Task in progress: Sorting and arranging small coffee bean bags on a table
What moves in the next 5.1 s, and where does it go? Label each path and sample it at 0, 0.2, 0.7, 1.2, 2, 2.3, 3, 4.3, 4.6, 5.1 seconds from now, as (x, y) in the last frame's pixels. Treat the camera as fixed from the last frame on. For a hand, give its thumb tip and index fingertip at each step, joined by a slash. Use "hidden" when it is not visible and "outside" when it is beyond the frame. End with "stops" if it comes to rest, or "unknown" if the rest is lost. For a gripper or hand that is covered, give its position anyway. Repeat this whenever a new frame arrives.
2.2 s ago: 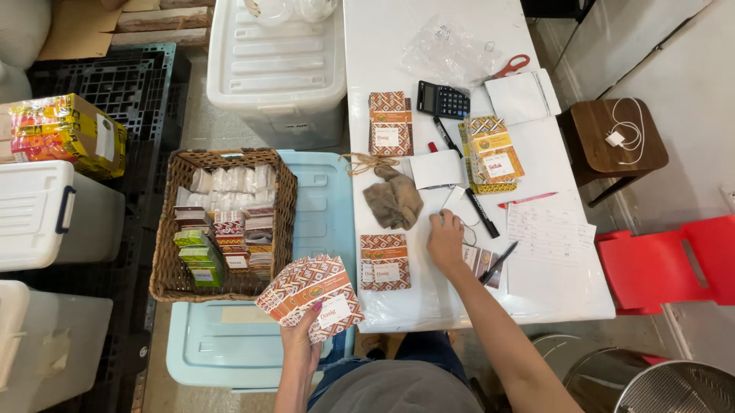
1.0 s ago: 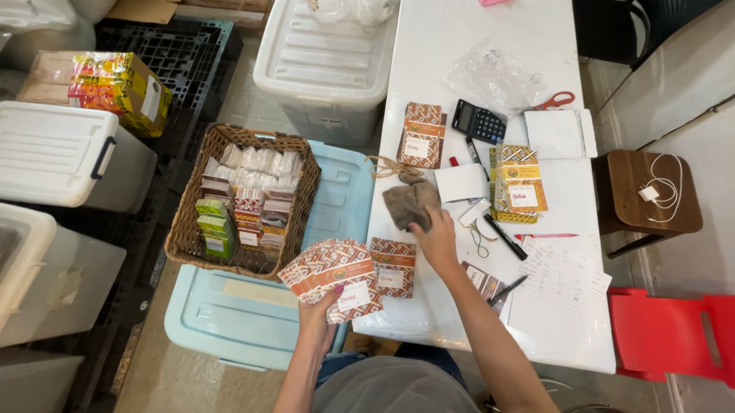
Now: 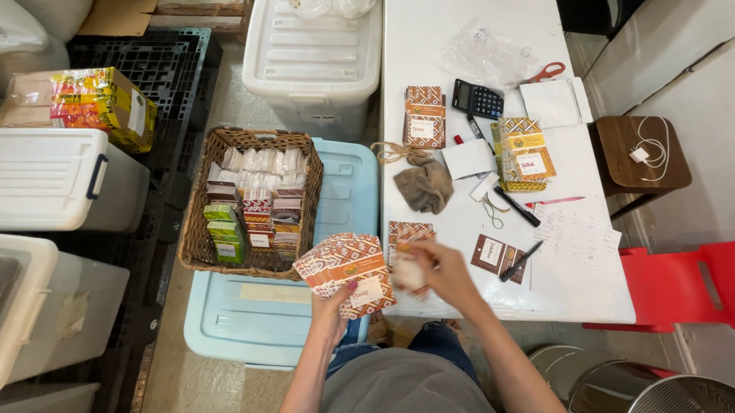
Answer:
small batch of orange patterned coffee bags: (411, 268) (407, 285) (408, 277) (416, 272) (412, 289) (405, 275) (413, 278) (405, 281) (416, 284) (414, 279)
right hand: (412, 257)/(402, 247) (386, 265)/(390, 272) (412, 261)/(398, 258) (429, 258)/(409, 245) (382, 269)/(385, 269) (414, 259)/(409, 261) (419, 266)/(415, 274) (407, 268)/(420, 279) (420, 267)/(401, 261) (422, 263)/(416, 247)

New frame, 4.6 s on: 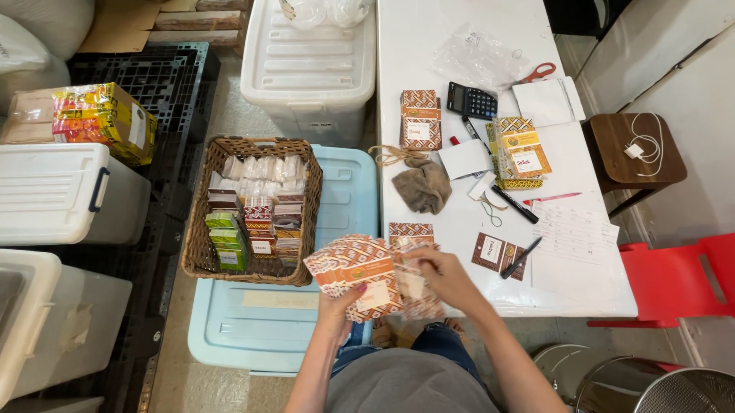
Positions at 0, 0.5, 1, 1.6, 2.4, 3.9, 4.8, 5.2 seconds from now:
small batch of orange patterned coffee bags: (418, 282) (416, 279) (419, 290) (472, 261) (489, 256) (423, 238) stops
small batch of orange patterned coffee bags: hidden hidden hidden hidden hidden hidden (388, 271) (415, 270)
left hand: (367, 288)/(351, 264) (361, 288)/(349, 266) (372, 287)/(361, 263) (351, 283)/(337, 265) (358, 284)/(344, 265) (347, 286)/(335, 267) (362, 285)/(350, 265) (364, 285)/(351, 263)
right hand: (422, 265)/(402, 260) (424, 261)/(417, 245) (402, 267)/(413, 277) (486, 279)/(467, 235) (478, 262)/(483, 247) (435, 199)/(434, 203) (398, 261)/(412, 269) (417, 263)/(404, 255)

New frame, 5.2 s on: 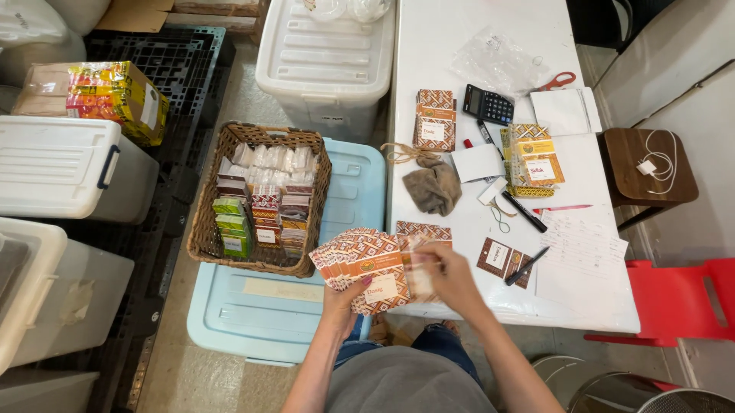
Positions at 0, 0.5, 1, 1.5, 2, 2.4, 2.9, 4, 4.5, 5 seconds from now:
small batch of orange patterned coffee bags: (423, 270) (427, 270) (425, 269) (412, 284) (433, 268) (409, 281) (420, 291) (433, 270) (411, 283) (422, 286)
right hand: (425, 262)/(413, 254) (442, 261)/(422, 248) (436, 263)/(432, 225) (402, 264)/(407, 270) (446, 258)/(440, 223) (407, 271)/(403, 273) (401, 271)/(399, 273) (439, 262)/(445, 217) (411, 269)/(422, 282) (433, 267)/(410, 255)

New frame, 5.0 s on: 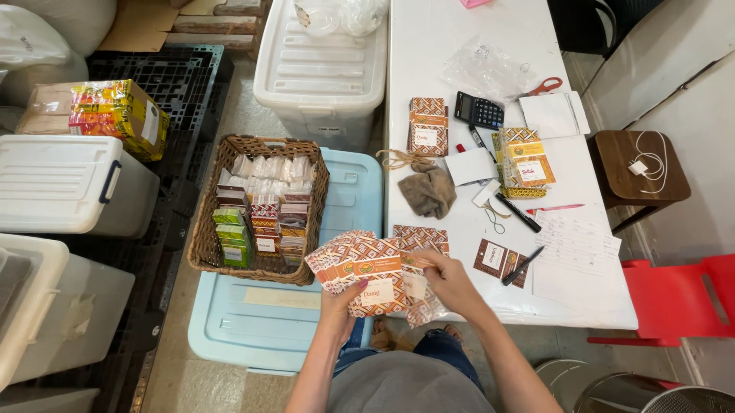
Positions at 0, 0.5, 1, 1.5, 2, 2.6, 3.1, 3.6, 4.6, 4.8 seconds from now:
fanned stack of orange patterned coffee bags: (356, 271) (344, 264) (353, 264) (353, 262) (361, 255) (366, 253) (348, 250) (369, 267) (383, 283) (391, 283)
small batch of orange patterned coffee bags: (420, 287) (408, 282) (415, 296) (414, 284) (426, 274) (427, 268) (443, 258) (400, 321) (497, 321) (500, 296)
left hand: (366, 284)/(354, 261) (364, 275)/(346, 256) (373, 275)/(354, 254) (373, 279)/(360, 257) (394, 276)/(371, 246) (402, 277)/(378, 246) (356, 259)/(339, 243) (377, 286)/(355, 273) (395, 290)/(373, 281) (404, 289)/(380, 281)
right hand: (430, 268)/(407, 257) (412, 276)/(410, 279) (392, 275)/(397, 266) (416, 271)/(432, 285) (422, 267)/(421, 262) (419, 256)/(431, 268) (438, 256)/(464, 202) (412, 310)/(406, 279) (490, 304)/(469, 282) (493, 282)/(473, 266)

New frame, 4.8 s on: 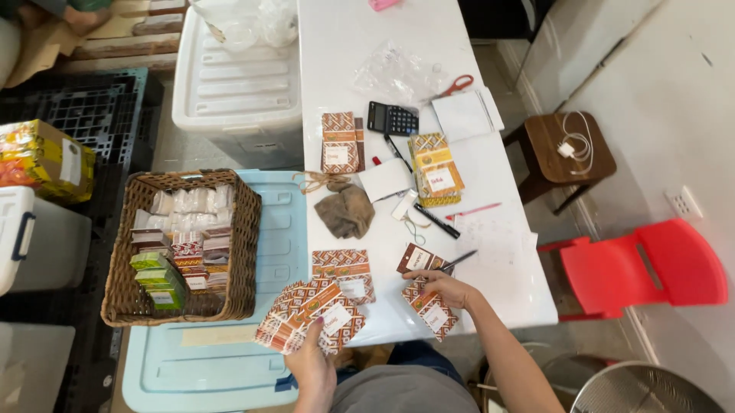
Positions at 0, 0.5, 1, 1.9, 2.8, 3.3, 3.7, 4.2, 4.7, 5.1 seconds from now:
fanned stack of orange patterned coffee bags: (310, 315) (311, 312) (275, 337) (264, 311) (294, 295) (325, 287) (317, 288) (328, 289) (316, 292) (329, 290)
small batch of orange patterned coffee bags: (431, 307) (440, 253) (376, 276) (374, 280) hidden hidden hidden hidden hidden hidden
small batch of orange patterned coffee bags: hidden hidden hidden hidden hidden (357, 289) (390, 267) (379, 288) (403, 263) (395, 295)
left hand: (322, 321)/(300, 315) (322, 315)/(299, 316) (288, 337)/(261, 345) (269, 318)/(252, 310) (311, 308)/(294, 289) (342, 302)/(322, 281) (329, 304)/(309, 284) (355, 305)/(330, 282) (334, 308)/(307, 286) (352, 304)/(327, 283)
right hand: (422, 294)/(403, 280) (433, 244)/(413, 231) (374, 263)/(376, 245) (360, 235)/(365, 225) (332, 276)/(328, 275) (357, 284)/(362, 283) (402, 263)/(398, 228) (380, 280)/(375, 278) (409, 256)/(422, 208) (376, 285)/(386, 289)

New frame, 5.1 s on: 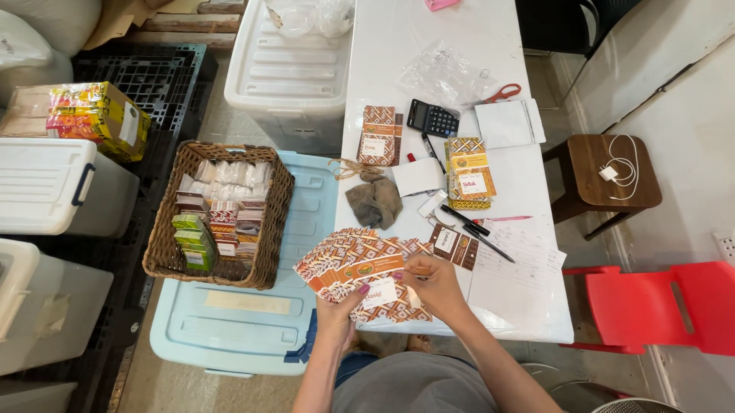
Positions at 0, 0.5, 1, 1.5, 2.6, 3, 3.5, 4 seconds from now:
fanned stack of orange patterned coffee bags: (348, 272) (348, 272) (343, 275) (337, 273) (335, 265) (340, 266) (342, 268) (335, 268)
small batch of orange patterned coffee bags: (410, 287) (418, 286) (423, 269) (406, 276) (428, 260) (397, 274) (416, 275) (402, 275)
left hand: (368, 289)/(347, 265) (364, 288)/(344, 266) (356, 293)/(340, 269) (355, 289)/(340, 267) (346, 280)/(331, 259) (366, 284)/(348, 261) (355, 284)/(339, 264) (356, 283)/(339, 260)
right hand: (393, 274)/(403, 279) (412, 269)/(399, 264) (428, 265)/(404, 251) (413, 273)/(403, 266) (444, 254)/(426, 221) (394, 263)/(387, 258) (421, 266)/(402, 265) (407, 270)/(399, 263)

